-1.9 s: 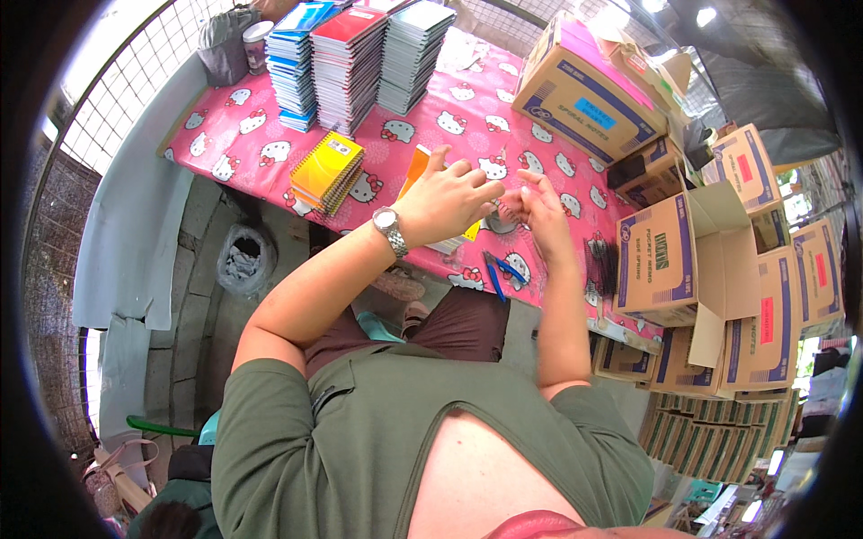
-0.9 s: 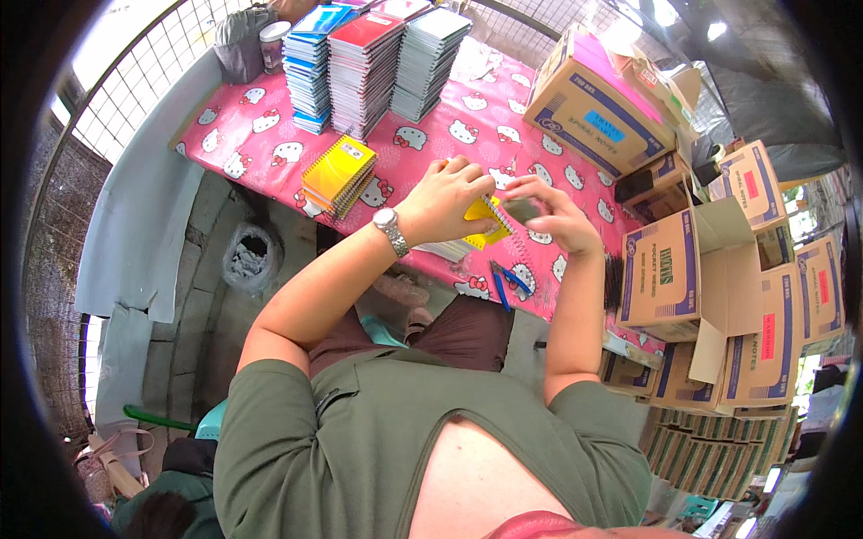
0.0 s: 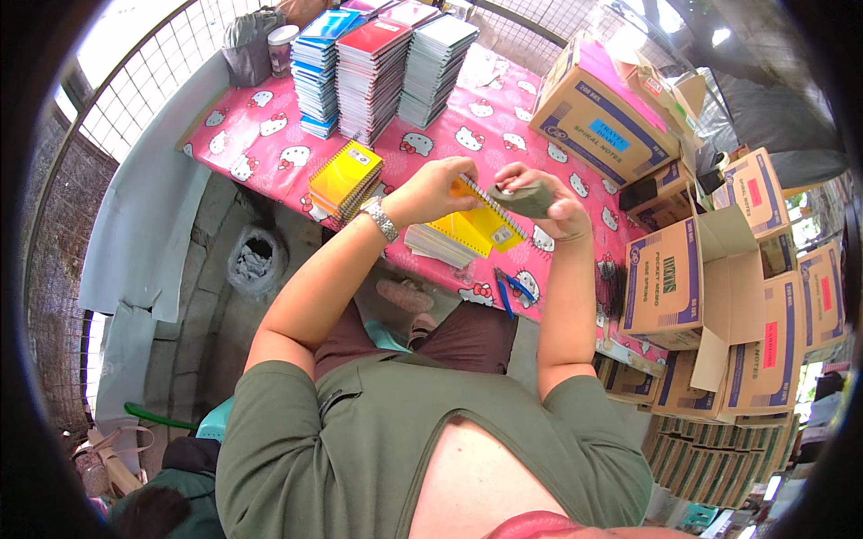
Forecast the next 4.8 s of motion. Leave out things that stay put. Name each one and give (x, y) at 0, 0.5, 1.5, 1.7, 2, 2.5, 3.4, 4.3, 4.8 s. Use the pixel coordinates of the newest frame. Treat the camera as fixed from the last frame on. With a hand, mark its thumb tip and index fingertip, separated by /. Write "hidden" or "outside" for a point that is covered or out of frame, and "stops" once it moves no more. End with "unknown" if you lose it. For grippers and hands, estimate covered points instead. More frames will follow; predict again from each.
blue-handled pliers: (508, 287) (508, 287) (481, 225) (473, 221) (471, 248) (509, 289) (515, 293) stops
dark green rubber pad: (523, 201) (514, 239) stops
small yellow notebook: (485, 216) (487, 210) (491, 202) (492, 201) (489, 196) (350, 166) stops
small yellow notebook: (458, 234) (458, 234) (458, 234) (458, 234) (458, 234) (458, 234) (479, 200) (472, 201) (468, 202)
black spiral coil: (492, 206) (502, 189) (490, 182) (491, 183) (493, 189) (452, 185) (370, 180) stops
left hand: (474, 203)/(470, 181) (471, 186)/(463, 179) (466, 189)/(454, 181) (461, 193)/(454, 183) (455, 198)/(459, 185) (375, 137)/(373, 135) (473, 207)/(479, 195) (496, 217)/(502, 205) (498, 223)/(505, 207)
right hand: (541, 206)/(503, 184) (506, 260)/(534, 240) (467, 254)/(494, 214) (465, 247)/(490, 208) (471, 247)/(466, 223) (505, 299)/(519, 274) (561, 238)/(564, 221) (523, 228)/(519, 211) (520, 227)/(520, 210)

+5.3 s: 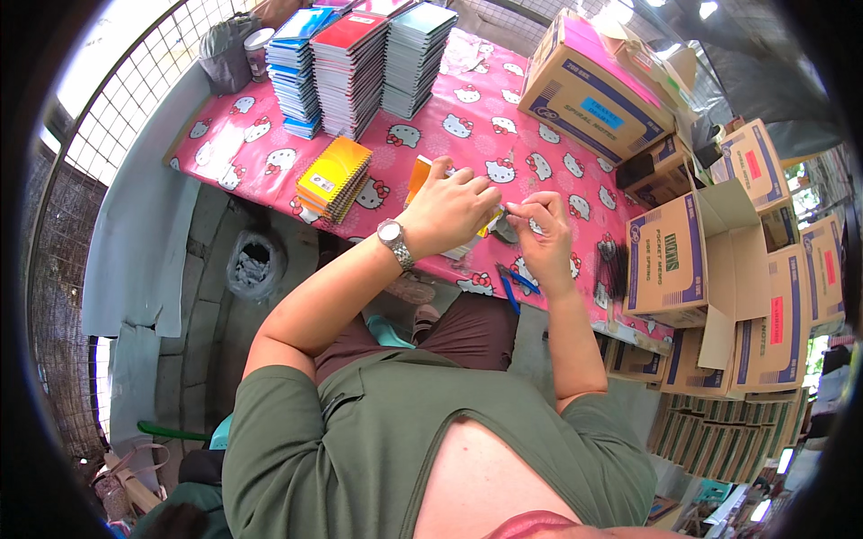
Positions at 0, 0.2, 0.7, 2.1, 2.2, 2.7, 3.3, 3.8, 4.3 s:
dark green rubber pad: (507, 229) (507, 229) (507, 229) (507, 229) (511, 230) (548, 181) (516, 185) (484, 163) hidden
small yellow notebook: (450, 197) (451, 199) (450, 199) (449, 200) (459, 198) (468, 210) (467, 210) (466, 198) (474, 191)
black spiral coil: (516, 218) (520, 217) (512, 225) (521, 231) (542, 251) (519, 240) (508, 221) (488, 189) (484, 177)
left hand: (491, 210)/(487, 201) (485, 209)/(485, 201) (479, 210)/(493, 197) (481, 219)/(487, 207) (483, 219)/(494, 208) (475, 211)/(474, 191) (476, 212)/(471, 181) (455, 186)/(450, 161) (453, 175)/(448, 159)
right hand: (511, 217)/(511, 200) (509, 218)/(504, 205) (506, 220)/(509, 194) (507, 208)/(506, 192) (508, 234)/(510, 222) (546, 202)/(525, 171) (528, 200)/(499, 179) (494, 169)/(471, 160) (509, 185)/(520, 177)

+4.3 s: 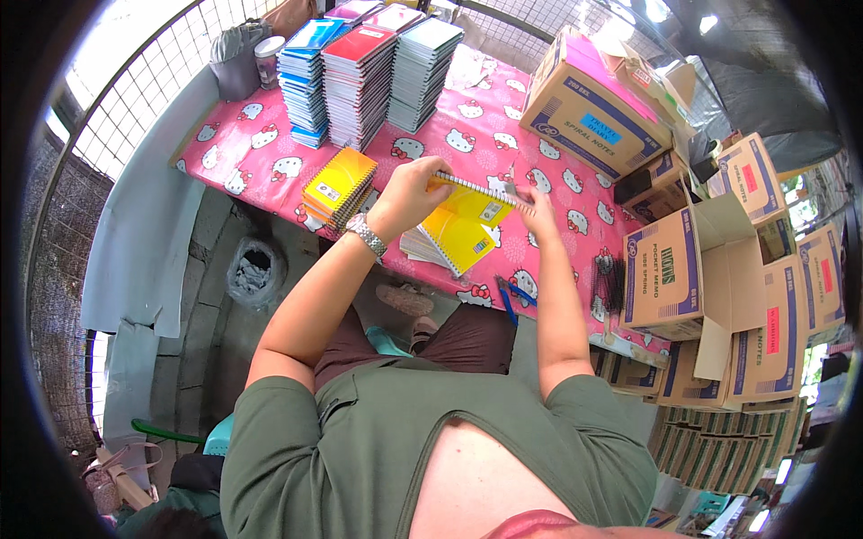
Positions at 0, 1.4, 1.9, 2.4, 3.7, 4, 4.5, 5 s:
blue-handled pliers: (508, 294) (463, 220) (505, 230) (506, 285) stops
small yellow notebook: (472, 203) (469, 173) (400, 144) (337, 179) stops
small yellow notebook: (460, 243) (460, 243) (460, 243) (460, 243) (465, 202) (454, 197) (450, 199) (441, 207)
black spiral coil: (481, 190) (478, 163) (397, 128) (322, 168) stops
left hand: (452, 189)/(447, 173) (440, 191)/(442, 171) (367, 154)/(363, 145) (390, 216)/(393, 186) (483, 210)/(483, 200) (479, 212)/(476, 205) (481, 213)/(480, 204) (479, 219)/(484, 201)
right hand: (506, 199)/(517, 191) (454, 237)/(466, 205) (497, 234)/(507, 205) (587, 277)/(599, 273) (510, 231)/(496, 213) (510, 218)/(509, 204) (503, 226)/(504, 217) (514, 205)/(501, 199)

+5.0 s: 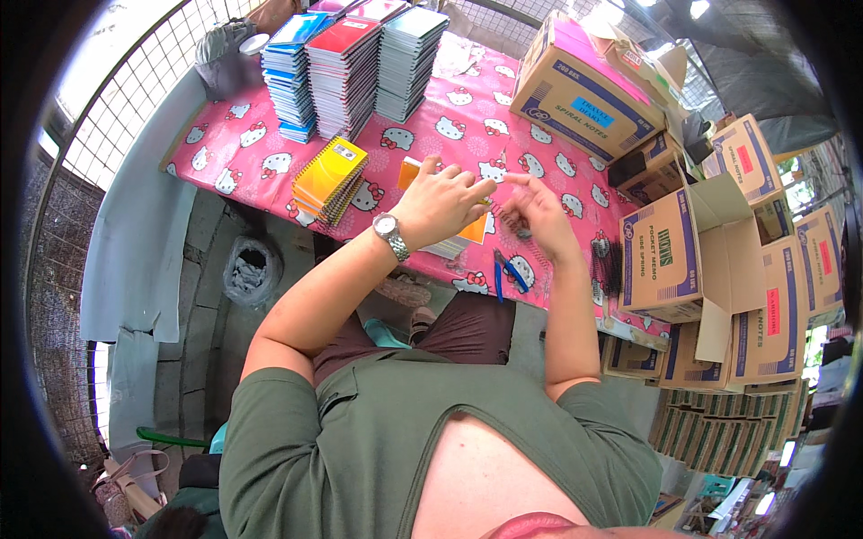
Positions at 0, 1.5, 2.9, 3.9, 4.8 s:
blue-handled pliers: (504, 271) (504, 271) (503, 275) (463, 226) (465, 224)
dark green rubber pad: (516, 222) (513, 196) (533, 230) stops
small yellow notebook: (441, 190) (470, 220) (472, 189) stops
black spiral coil: (512, 214) (509, 211) (480, 171) stops
left hand: (480, 206)/(484, 188) (487, 216)/(481, 184) (463, 179)/(453, 162) (448, 191)/(451, 179) (446, 196)/(452, 179)
right hand: (516, 192)/(502, 187) (529, 204)/(505, 181) (487, 297)/(508, 271) (464, 245)/(474, 203) (463, 253)/(474, 212)

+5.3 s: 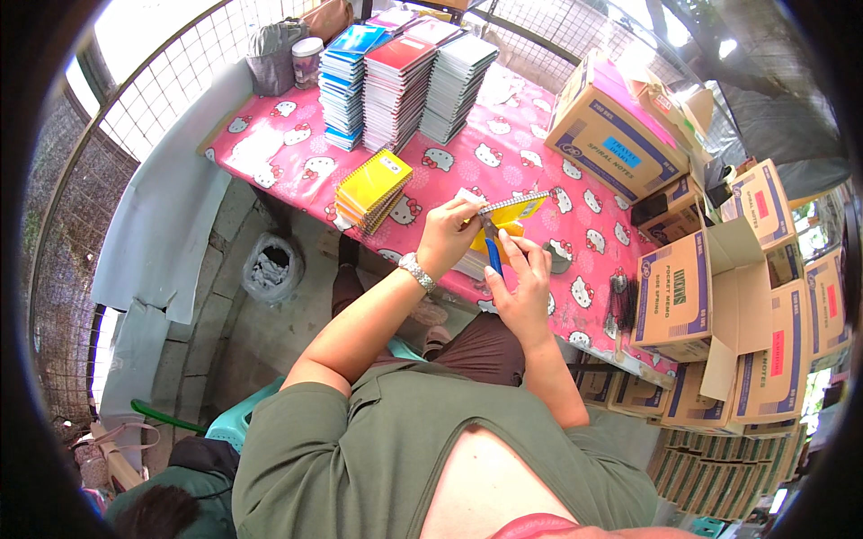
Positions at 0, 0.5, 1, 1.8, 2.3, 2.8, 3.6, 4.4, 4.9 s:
blue-handled pliers: (492, 248) (550, 274) (522, 293) stops
small yellow notebook: (510, 212) (381, 207) (378, 195) (375, 179) stops
black spiral coil: (514, 201) hidden hidden (389, 194) stops
bundle of unbound yellow notebooks: (477, 253) (477, 253) (477, 253) (484, 227) (483, 219) (489, 215) (495, 221) (515, 240) (513, 233)
left hand: (475, 219)/(486, 202) (432, 143)/(434, 137) (450, 181)/(460, 165) (479, 203)/(479, 183) (477, 199)/(470, 186) (477, 195)/(473, 184) (488, 260)/(454, 218) (492, 227)/(500, 216) (489, 214)/(505, 205)
right hand: (493, 269)/(506, 231) (541, 281)/(551, 265) (604, 298)/(615, 296) (497, 263)/(531, 203) (499, 255)/(532, 199) (512, 243)/(530, 220) (507, 204)/(493, 196) (603, 305)/(612, 303) (630, 268)/(640, 264)

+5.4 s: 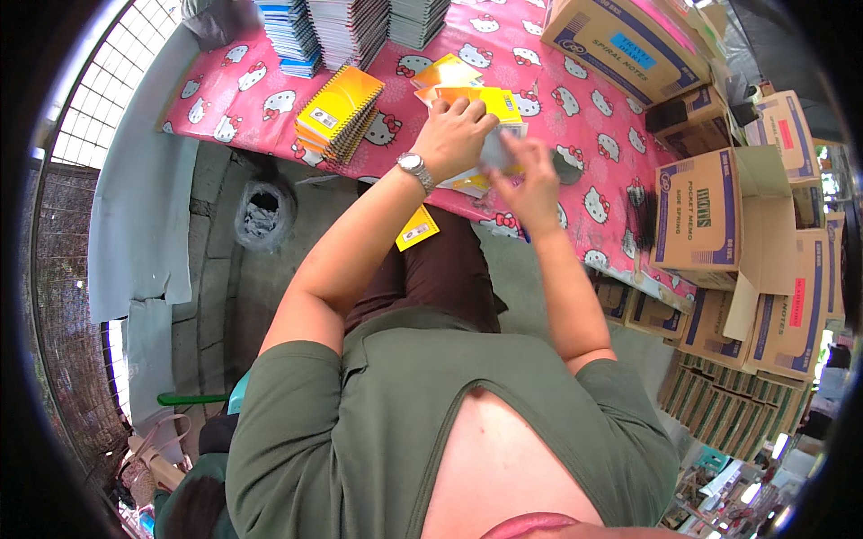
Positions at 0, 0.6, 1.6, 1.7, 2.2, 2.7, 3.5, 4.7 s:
bundle of unbound yellow notebooks: (479, 113) (481, 107) (471, 102) (468, 108) (466, 111) (458, 113) (469, 118) (473, 142)
loose lined pages with yellow cover: (496, 151) (484, 149) (475, 151) (470, 154) (480, 144) (473, 140) (519, 97) (534, 112)
left hand: (476, 131)/(485, 118) (483, 120)/(481, 111) (463, 103)/(464, 82) (460, 113)/(468, 94) (460, 113)/(460, 92) (453, 99)/(452, 93) (460, 108)/(462, 109) (501, 107)/(497, 105)
right hand: (486, 166)/(499, 132) (501, 136)/(521, 128) (496, 143)/(509, 140) (496, 144)/(502, 141) (500, 143)/(517, 138) (473, 177)/(461, 159) (461, 176)/(460, 162) (527, 123)/(529, 120)

